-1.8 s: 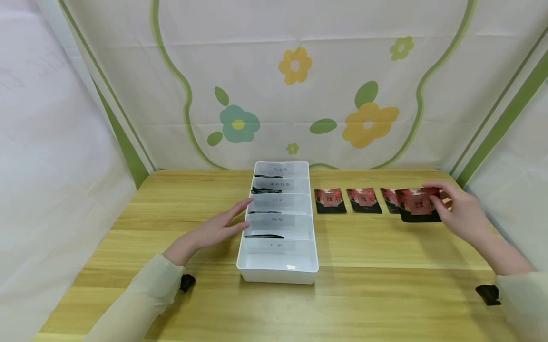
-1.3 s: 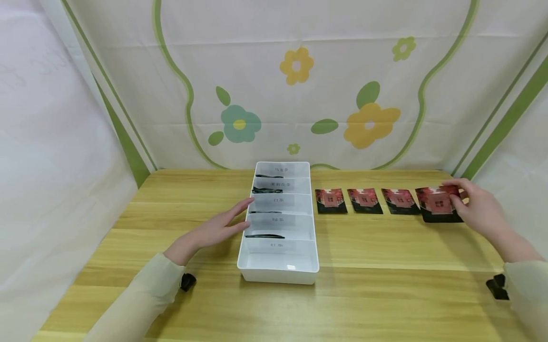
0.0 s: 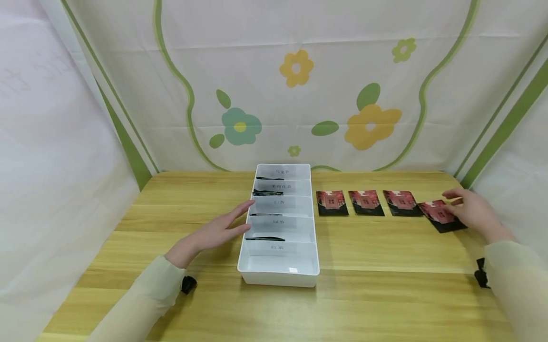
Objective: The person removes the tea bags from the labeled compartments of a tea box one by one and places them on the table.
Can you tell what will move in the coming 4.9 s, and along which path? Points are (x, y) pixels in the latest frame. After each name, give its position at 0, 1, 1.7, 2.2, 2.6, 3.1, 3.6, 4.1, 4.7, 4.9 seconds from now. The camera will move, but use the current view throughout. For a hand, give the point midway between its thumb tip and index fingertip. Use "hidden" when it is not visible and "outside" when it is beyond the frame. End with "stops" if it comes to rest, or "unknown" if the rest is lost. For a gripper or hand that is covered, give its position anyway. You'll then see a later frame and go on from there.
red tea bag: (442, 216) (439, 204) stops
right hand: (446, 201) (438, 201) (435, 195) (401, 190) (351, 199) (298, 224) (272, 240) stops

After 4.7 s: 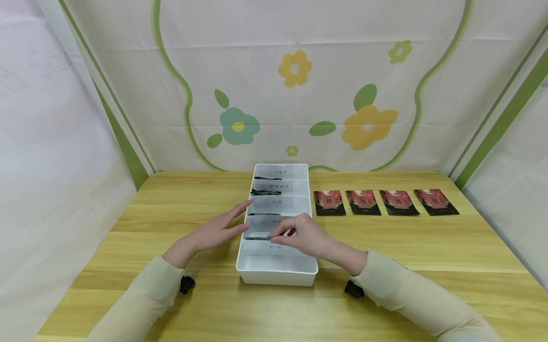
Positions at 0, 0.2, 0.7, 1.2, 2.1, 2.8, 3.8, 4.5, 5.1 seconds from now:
green tea bag: (262, 237) (262, 237) (268, 229) (284, 215) (347, 215) (338, 233) stops
right hand: (270, 244) (271, 241) (276, 229) (298, 208) (363, 201) (347, 218) (341, 221) (328, 210) (285, 233)

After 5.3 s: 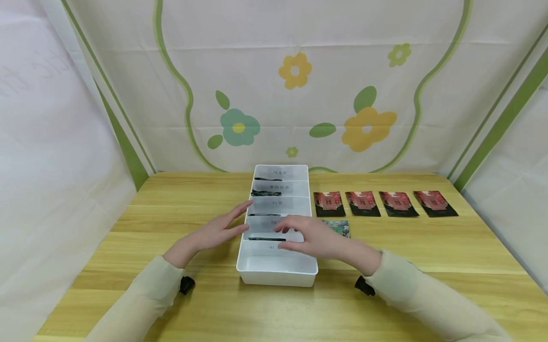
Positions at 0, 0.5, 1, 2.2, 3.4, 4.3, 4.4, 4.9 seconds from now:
green tea bag: (266, 239) (264, 239) (267, 237) (329, 217) (383, 232) (375, 234) stops
right hand: (276, 241) (269, 247) (272, 243) (340, 208) (390, 221) (373, 223) stops

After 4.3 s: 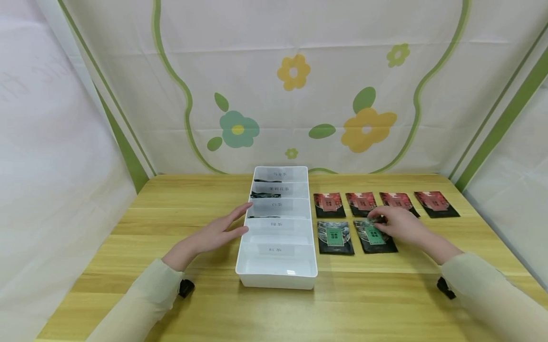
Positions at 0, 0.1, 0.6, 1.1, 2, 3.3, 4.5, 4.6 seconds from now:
white tea bag: (263, 217) (263, 217) (263, 217) (263, 217) (263, 217) (264, 216) (303, 207) (312, 208)
right hand: (374, 224) (374, 225) (376, 227) (374, 220) (292, 216) (273, 218) (322, 200) (331, 199)

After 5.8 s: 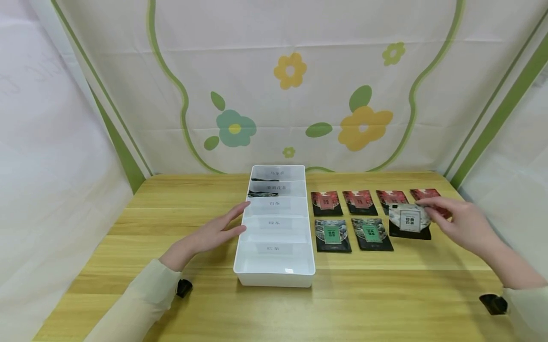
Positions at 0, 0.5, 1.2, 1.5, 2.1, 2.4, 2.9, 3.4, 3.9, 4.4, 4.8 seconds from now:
white tea bag: (409, 221) (409, 232) stops
right hand: (425, 210) (420, 220) (416, 226) (416, 226) (414, 214) (391, 202) (318, 192) (276, 194) stops

